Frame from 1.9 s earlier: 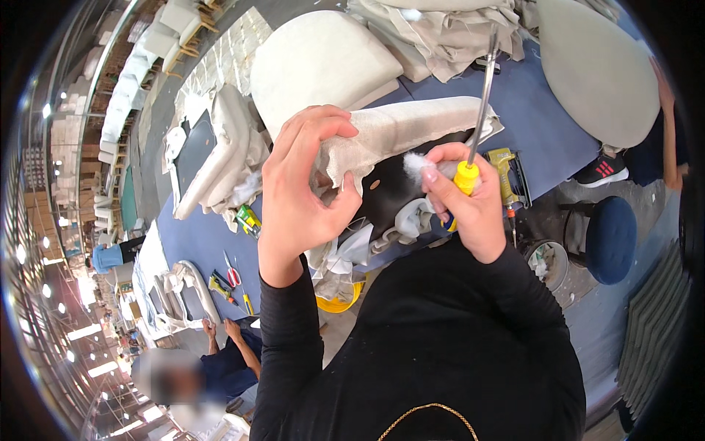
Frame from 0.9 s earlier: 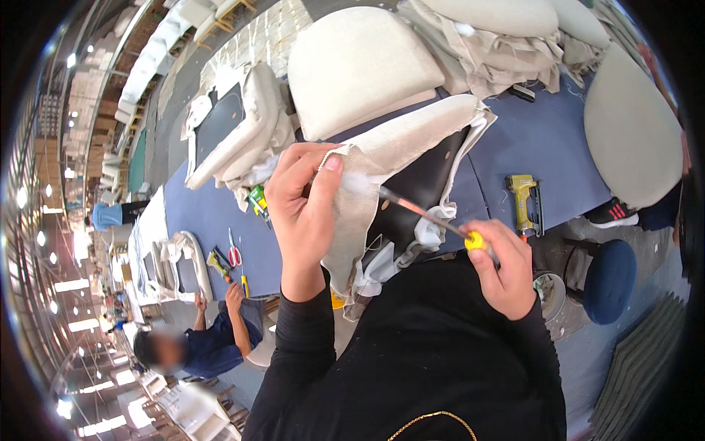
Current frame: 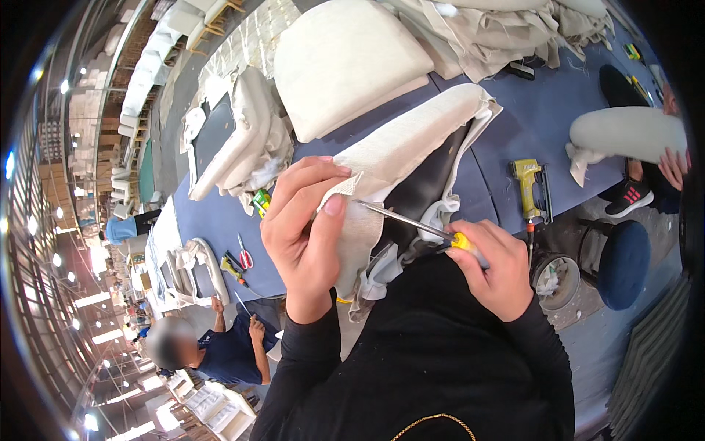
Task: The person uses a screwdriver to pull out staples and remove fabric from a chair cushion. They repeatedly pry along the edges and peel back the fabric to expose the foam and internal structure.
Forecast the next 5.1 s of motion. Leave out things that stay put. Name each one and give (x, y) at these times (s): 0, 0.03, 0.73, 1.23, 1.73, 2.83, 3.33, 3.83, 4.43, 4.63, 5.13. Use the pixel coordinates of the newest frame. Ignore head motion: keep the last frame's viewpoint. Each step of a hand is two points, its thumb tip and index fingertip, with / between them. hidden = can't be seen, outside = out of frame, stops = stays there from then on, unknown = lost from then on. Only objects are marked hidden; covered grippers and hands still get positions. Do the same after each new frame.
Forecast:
beige fabric-covered chair cushion: (399, 176) (400, 176) (414, 160) (415, 163) (410, 165) (437, 219) (428, 221) (431, 224) (434, 227) (429, 220) (479, 214)
yellow and blue screwdriver: (443, 235) (444, 235) (453, 236) (466, 239) (462, 248) (542, 283) (536, 284) (536, 288) (544, 290) (550, 280) (603, 226)
left hand: (337, 195)/(341, 180) (338, 195)/(342, 180) (344, 178)/(351, 164) (375, 213)/(383, 188) (377, 243)/(388, 218) (414, 299)/(417, 205) (411, 302)/(413, 207) (416, 305)/(417, 211) (419, 304)/(421, 215) (417, 305)/(407, 243) (436, 293)/(454, 248)
right hand: (449, 252)/(456, 229) (450, 252)/(457, 228) (457, 251)/(464, 227) (467, 254)/(472, 231) (457, 261)/(461, 239) (533, 297)/(544, 261) (527, 299)/(538, 263) (522, 304)/(540, 265) (533, 307)/(549, 264) (543, 294)/(555, 260) (612, 235)/(586, 218)

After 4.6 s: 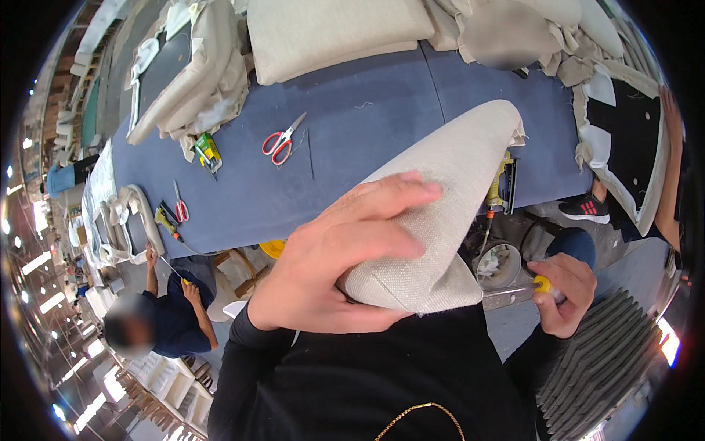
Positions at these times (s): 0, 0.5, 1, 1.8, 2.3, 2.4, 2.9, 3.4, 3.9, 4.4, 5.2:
beige fabric-covered chair cushion: (438, 209) (497, 216) (506, 214) (493, 203) (497, 209) (497, 203) (483, 162) (452, 211) (413, 267) (377, 271) (377, 271)
yellow and blue screwdriver: (531, 287) (590, 251) (556, 271) (484, 276) (490, 263) (505, 258) (626, 228) (641, 238) (565, 196) (293, 119) (278, 139)
white stuffing tuft: hidden hidden hidden (480, 283) (487, 271) (502, 265) (630, 243) (634, 265) (596, 202) (376, 97) (515, 69)
left hand: (412, 306)/(428, 243) (432, 293)/(477, 255) (427, 289)/(458, 164) (471, 156)/(487, 72) (467, 172)/(485, 84) (468, 174)/(478, 83) (432, 192)/(444, 94) (423, 263)/(441, 162) (388, 296)/(438, 222) (264, 82)/(322, 53) (334, 107)/(345, 121)
right hand: (526, 300)/(536, 267) (597, 263)/(575, 238) (587, 231)/(579, 218) (461, 291)/(470, 267) (465, 280)/(476, 259) (482, 272)/(490, 256) (613, 231)/(618, 205) (628, 263)/(633, 202) (543, 188)/(539, 151) (395, 77)/(338, 86) (497, 65)/(489, 68)

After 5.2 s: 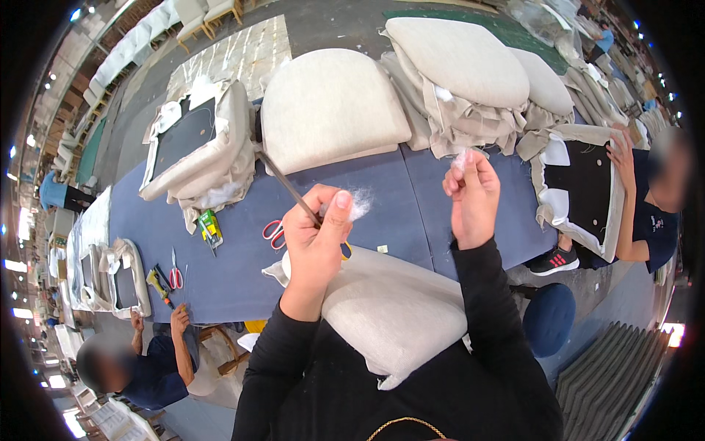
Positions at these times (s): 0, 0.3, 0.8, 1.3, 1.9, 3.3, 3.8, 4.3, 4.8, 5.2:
beige fabric-covered chair cushion: (386, 306) (386, 306) (400, 236) (392, 238) (398, 236) (376, 278) (378, 283) (374, 282) (371, 281) (367, 277)
yellow and blue screwdriver: (312, 215) (367, 147) (309, 202) (412, 212) (408, 243) (365, 332) (360, 340) (361, 337) (350, 339) (359, 338)
white stuffing tuft: (463, 161) hidden hidden hidden hidden hidden hidden (451, 295) (457, 296) (450, 295)
small white stuffing tuft: (357, 204) (387, 149) (348, 178) (437, 221) hidden hidden hidden hidden hidden hidden
left hand: (351, 196)/(355, 206) (382, 155)/(381, 146) (343, 188)/(340, 177) (420, 227)/(413, 207) (401, 253)/(405, 243) (367, 336)/(360, 324) (364, 344)/(359, 332) (365, 342)/(358, 330) (354, 344)/(345, 334) (362, 345)/(354, 330)
right hand: (450, 161)/(445, 164) (429, 271)/(419, 255) (458, 236)/(442, 215) (435, 194)/(448, 190) (444, 193)/(450, 187) (424, 352)/(419, 290) (425, 359)/(418, 297) (422, 351)/(426, 300) (425, 347)/(435, 301) (415, 342)/(430, 297)

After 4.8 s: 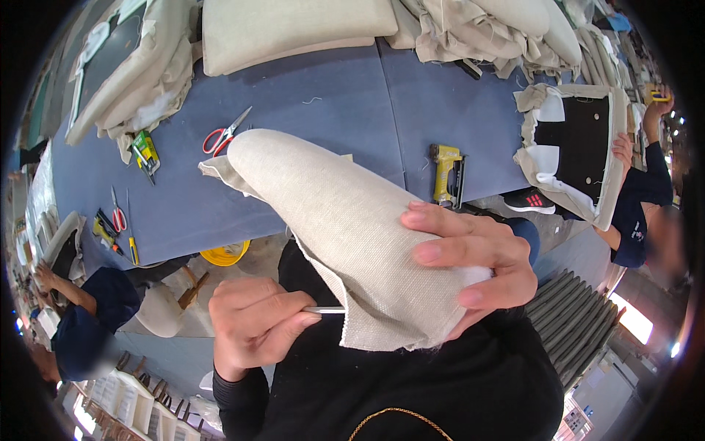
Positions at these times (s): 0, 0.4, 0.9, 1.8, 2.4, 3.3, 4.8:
beige fabric-covered chair cushion: (347, 237) (341, 233) (335, 218) (336, 230) (326, 231) (325, 228) (364, 248)
yellow and blue screwdriver: (316, 310) (330, 315) (313, 305) (300, 309) (292, 311) (290, 281) (270, 157)
white stuffing tuft: (479, 276) (475, 279) (463, 282) (442, 287) (430, 261) (444, 258) (446, 208)
left hand: (321, 315)/(308, 303) (334, 322)/(322, 305) (317, 313)/(309, 295) (304, 343)/(290, 338) (300, 320)/(289, 298) (283, 289)/(273, 271) (277, 157)/(271, 168)
right hand: (425, 337)/(452, 288) (413, 333)/(451, 286) (408, 331)/(427, 266) (402, 347)/(418, 268) (389, 333)/(402, 279) (390, 320)/(401, 286) (430, 302)/(417, 218)

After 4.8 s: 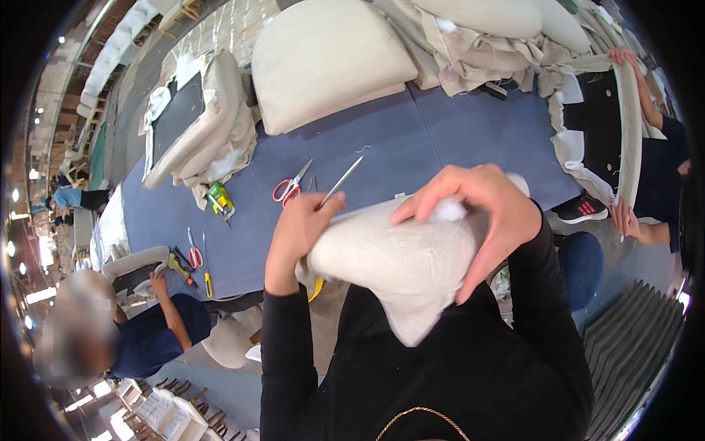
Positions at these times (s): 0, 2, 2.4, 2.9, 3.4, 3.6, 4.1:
beige fabric-covered chair cushion: (402, 259) (429, 229) (386, 211) (318, 243) (414, 250) (427, 230) (401, 251)
yellow and blue screwdriver: (328, 196) (444, 177) (512, 131) (513, 158) (514, 199) (409, 196) (322, 156)
white stuffing tuft: (447, 209) hidden hidden hidden hidden hidden (362, 74)
left hand: (334, 196)/(330, 205) (416, 272)/(426, 255) (349, 258)/(314, 220) (236, 297)/(217, 277) (290, 233)/(294, 222) (320, 219)/(317, 215) (327, 176)/(312, 165)
right hand: (449, 293)/(422, 219) (510, 160)/(482, 196) (579, 131)/(550, 150) (448, 159)/(439, 175) (495, 202)/(511, 225) (379, 171)/(406, 190) (366, 53)/(335, 49)

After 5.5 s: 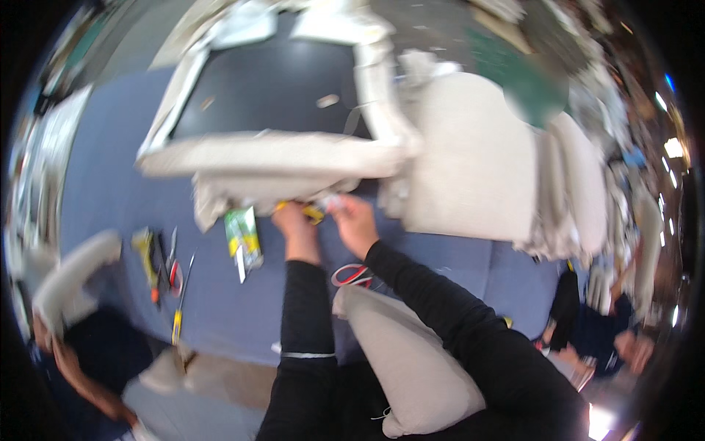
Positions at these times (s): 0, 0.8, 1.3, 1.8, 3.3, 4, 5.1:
beige fabric-covered chair cushion: (408, 364) (408, 364) (408, 364) (408, 364) (408, 364) (483, 320) (467, 305)
yellow and blue screwdriver: (308, 212) (413, 386) (517, 363) (545, 349) (554, 317) (543, 371) (525, 403)
white stuffing tuft: (332, 203) (443, 285) (489, 319) (540, 357) (552, 390) (587, 367) hidden
small white stuffing tuft: hidden hidden hidden hidden (553, 327) (555, 373) (556, 372)
left hand: (287, 191)/(287, 188) (438, 368)/(430, 356) (524, 362)/(512, 361) (550, 354)/(543, 347) (553, 331)/(552, 323) (550, 374)/(558, 368) (527, 400)/(531, 398)
right hand: (328, 206)/(326, 207) (456, 322)/(455, 322) (493, 323)/(492, 314) (551, 345)/(531, 348) (553, 390)/(554, 386) (579, 360)/(581, 359) (583, 350)/(574, 348)

